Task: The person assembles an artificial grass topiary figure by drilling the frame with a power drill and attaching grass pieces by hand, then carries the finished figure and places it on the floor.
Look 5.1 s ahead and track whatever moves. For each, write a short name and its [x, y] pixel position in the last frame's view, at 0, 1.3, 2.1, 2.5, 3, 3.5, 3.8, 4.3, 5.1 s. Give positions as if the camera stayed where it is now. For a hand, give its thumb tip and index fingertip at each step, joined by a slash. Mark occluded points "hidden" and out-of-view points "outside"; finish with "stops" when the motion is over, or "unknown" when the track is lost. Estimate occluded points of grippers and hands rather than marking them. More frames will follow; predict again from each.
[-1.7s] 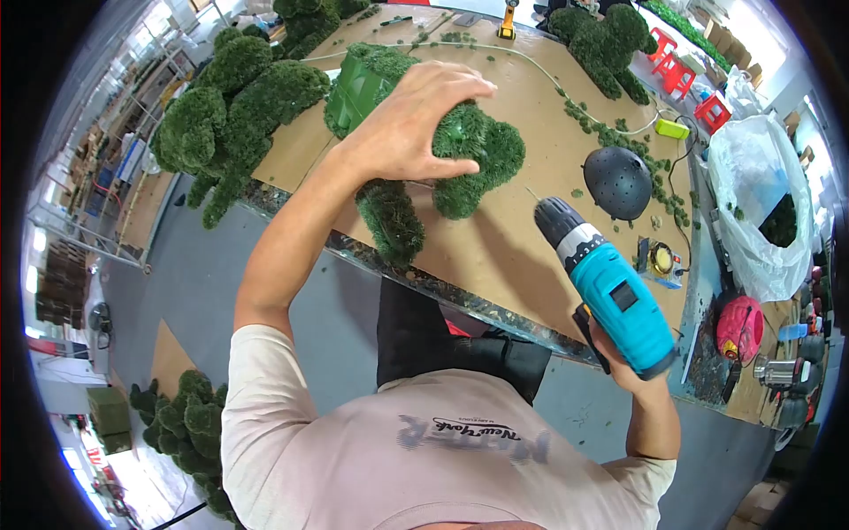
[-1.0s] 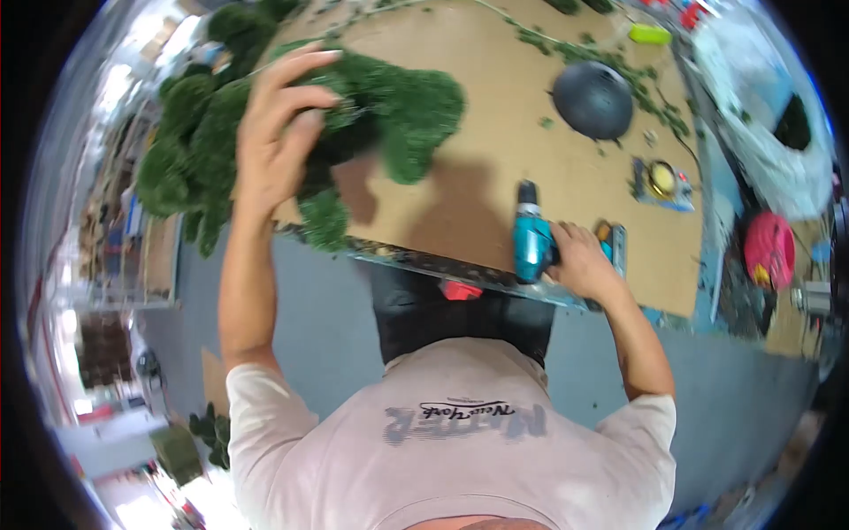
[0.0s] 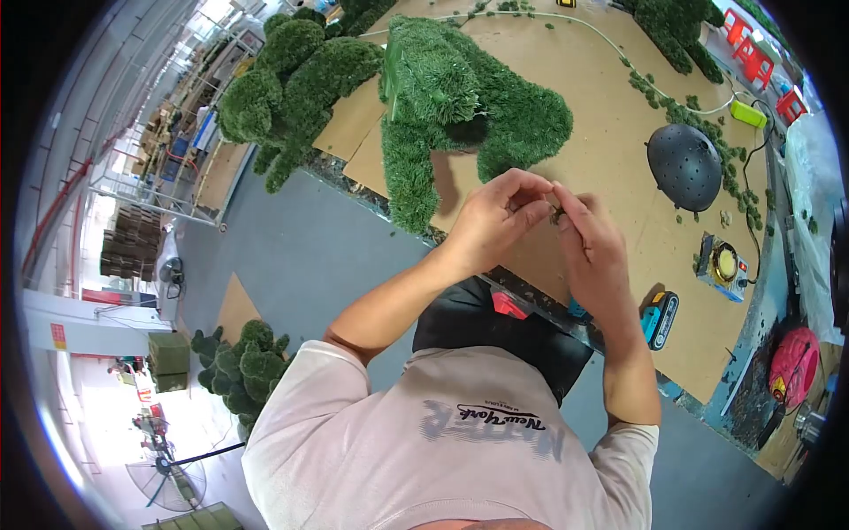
artificial grass animal figure: [458, 103] [458, 103] [458, 103] [458, 103] [465, 105] [431, 99] [428, 94] [416, 98] [447, 103]
small green grass tuft: [556, 213] [729, 286] [728, 260] [694, 207] [546, 143] [455, 92] [445, 95] [437, 86] hidden
left hand: [544, 207]/[546, 189] [540, 252]/[540, 259] [529, 260]/[528, 265] [426, 151]/[423, 132] [441, 117]/[445, 83] [443, 120]/[445, 76] [444, 122]/[445, 81] [444, 119]/[439, 81] [385, 95]/[387, 40]
right hand: [563, 225]/[552, 199] [735, 280]/[733, 281] [738, 260]/[735, 257] [704, 217]/[700, 202] [565, 156]/[563, 137] [467, 112]/[469, 99] [466, 114]/[471, 100] [458, 107]/[463, 95] [525, 164]/[544, 125]

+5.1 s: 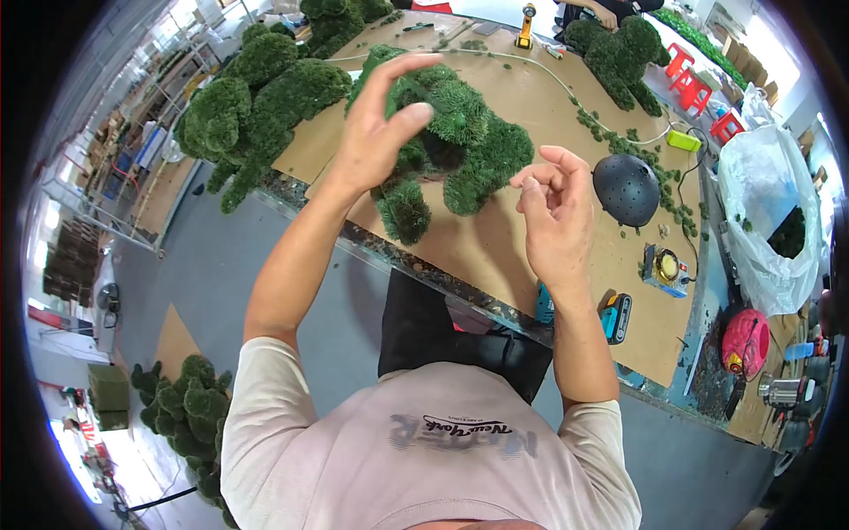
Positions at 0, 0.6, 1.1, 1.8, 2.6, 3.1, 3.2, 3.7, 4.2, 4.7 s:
artificial grass animal figure: [440, 130] [429, 137] [405, 105] [358, 100] [360, 117] [333, 124] [344, 132] [377, 152] stops
left hand: [425, 111]/[428, 63] [306, 175]/[323, 174] [378, 93]/[372, 98] [314, 139]/[351, 137] [333, 162]/[349, 159] [282, 202]/[311, 207] [270, 210]/[293, 218] [219, 231]/[229, 236] [268, 107]/[276, 116] [342, 113]/[347, 105]
right hand: [528, 183]/[544, 152] [517, 224]/[516, 211] [522, 114]/[487, 107] [493, 20]/[470, 31] [525, 65]/[511, 78] [483, 107]/[494, 116] [502, 124]/[510, 142] [483, 180]/[485, 185] [506, 144]/[494, 165] [477, 135]/[485, 148]

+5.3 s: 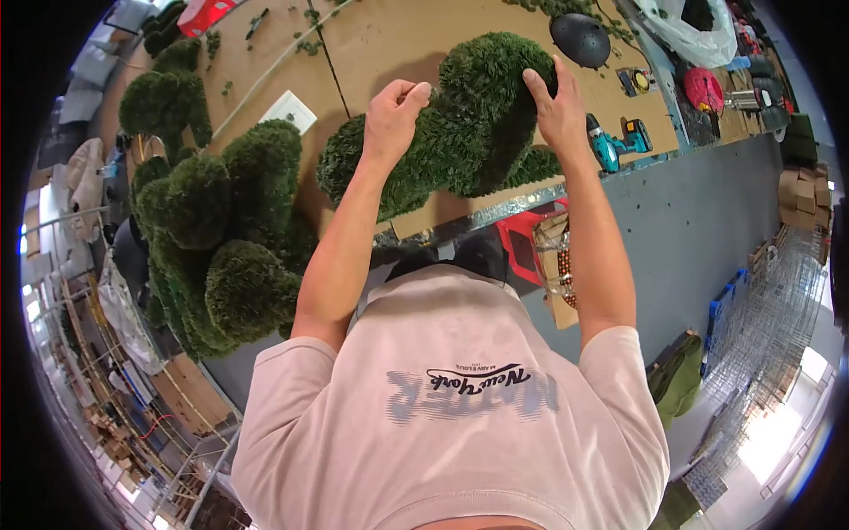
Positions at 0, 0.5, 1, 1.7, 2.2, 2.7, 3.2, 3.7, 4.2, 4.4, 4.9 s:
artificial grass animal figure: [444, 139] [438, 130] [459, 148] [462, 134] [459, 139] [458, 159] [478, 163] [476, 173] [481, 162] [478, 148] [464, 175]
left hand: [424, 87]/[423, 96] [390, 50]/[395, 59] [487, 54]/[481, 59] [481, 61]/[477, 61] [522, 108]/[515, 101] [541, 146]/[544, 139] [596, 178]/[597, 156] [600, 197]/[607, 189] [593, 117]/[594, 118] [580, 98]/[583, 102] [454, 55]/[464, 54]
right hand: [526, 76]/[558, 59] [516, 45]/[548, 38] [567, 122]/[572, 110] [583, 106]/[558, 94] [600, 163]/[583, 151] [613, 199]/[591, 184] [604, 230]/[587, 215] [598, 232]/[579, 218] [612, 199]/[591, 186] [611, 186]/[592, 173] [604, 217]/[584, 201]

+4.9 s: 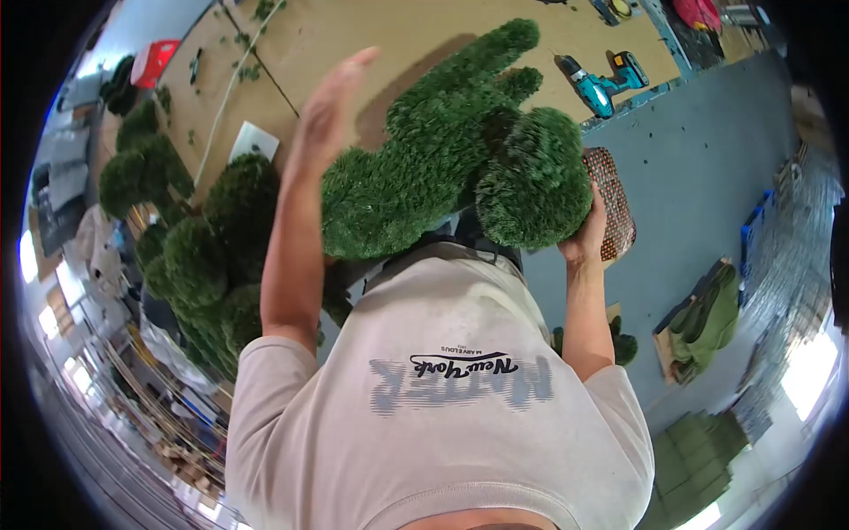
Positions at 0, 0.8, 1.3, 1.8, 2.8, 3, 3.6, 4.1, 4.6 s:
artificial grass animal figure: [438, 156] [443, 191] [431, 194] [431, 190] [460, 188] [461, 189] [444, 189] [398, 111] [411, 88]
left hand: [345, 70]/[369, 54] [294, 229]/[320, 218] [294, 230]/[316, 227] [285, 235]/[310, 230] [319, 204]/[326, 200] [303, 176]/[306, 166] [339, 224]/[353, 244] [344, 223]/[369, 228] [402, 180]/[417, 194]
right hand: [593, 185]/[567, 169] [587, 202]/[562, 191] [586, 200]/[559, 191] [584, 202]/[556, 192] [580, 196]/[553, 187] [580, 194]/[553, 185] [583, 185]/[562, 181] [517, 12]/[494, 23] outside/[508, 1]

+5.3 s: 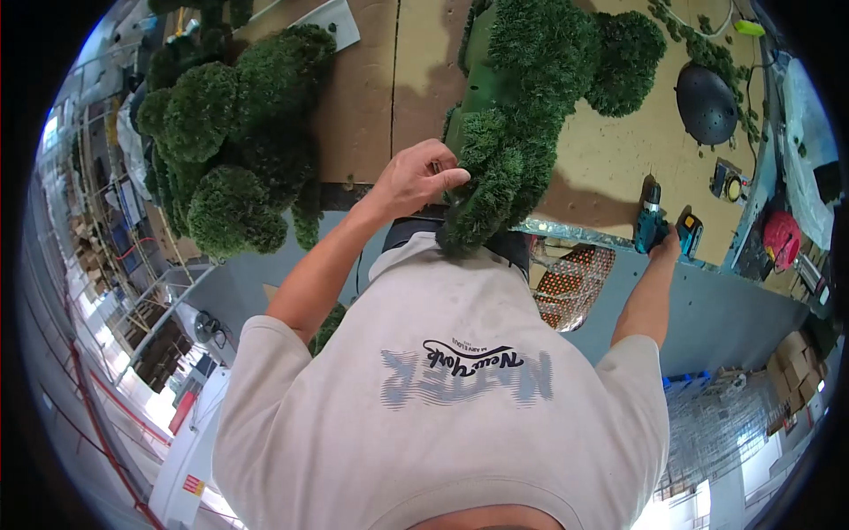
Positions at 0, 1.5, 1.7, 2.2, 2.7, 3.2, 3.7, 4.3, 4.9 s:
teal cordless drill: [651, 223] [596, 203] [592, 204] [593, 207] [593, 207] [593, 207] [594, 213] [605, 260] [624, 223]
artificial grass animal figure: [524, 103] [534, 83] [535, 79] [544, 79] [551, 33] [524, 46] [540, 50] [537, 53] [521, 41]
left hand: [463, 173]/[449, 172] outside outside outside outside outside [613, 138]/[620, 135] [617, 133]/[634, 128] [614, 123]/[637, 118]
right hand: [671, 224]/[668, 223] [615, 213]/[612, 208] [599, 225]/[590, 222] [530, 199]/[507, 178] [663, 128]/[642, 118] [627, 203]/[635, 187] [581, 236]/[607, 217] [567, 265]/[582, 254] [580, 229]/[586, 228]

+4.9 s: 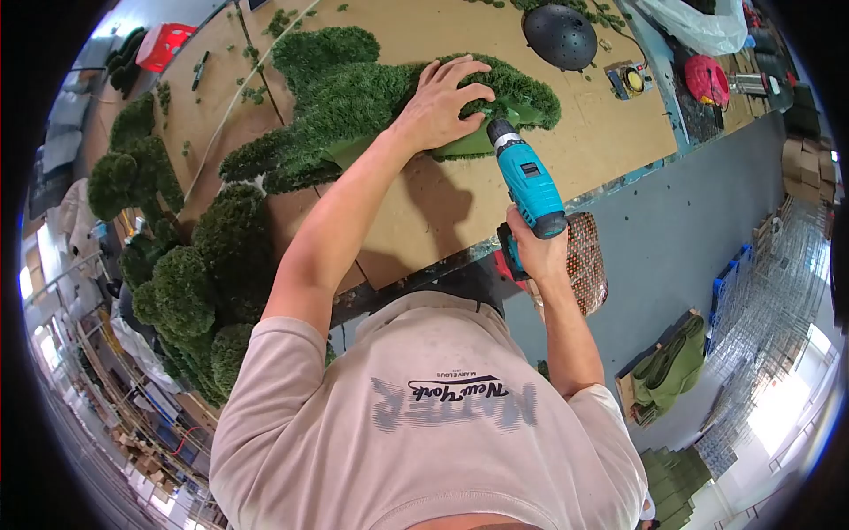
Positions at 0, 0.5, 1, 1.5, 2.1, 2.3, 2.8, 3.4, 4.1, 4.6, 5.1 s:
teal cordless drill: [528, 182] [543, 159] [532, 136] [533, 137] [558, 201] [545, 211] [542, 163] stops
small green grass tuft: hidden hidden hidden hidden hidden hidden hidden [358, 217] [468, 190] [588, 121] [641, 95]
left hand: [477, 115]/[488, 98] [474, 118]/[487, 99] [470, 122]/[493, 95] [471, 126]/[500, 95] [417, 112]/[425, 75] [211, 90]/[212, 86] [255, 166]/[253, 170] [343, 216]/[347, 212] [460, 181]/[473, 186] [466, 193]/[467, 202] [470, 194]/[466, 204]
right hand: [508, 214]/[515, 210] [532, 197]/[534, 196] [534, 177]/[544, 183] [525, 178]/[535, 192] [551, 240]/[552, 239] [551, 236]/[557, 214] [552, 175]/[556, 165] [385, 240]/[385, 215] [477, 192]/[476, 179] [649, 104]/[648, 105] [643, 92]/[643, 92]

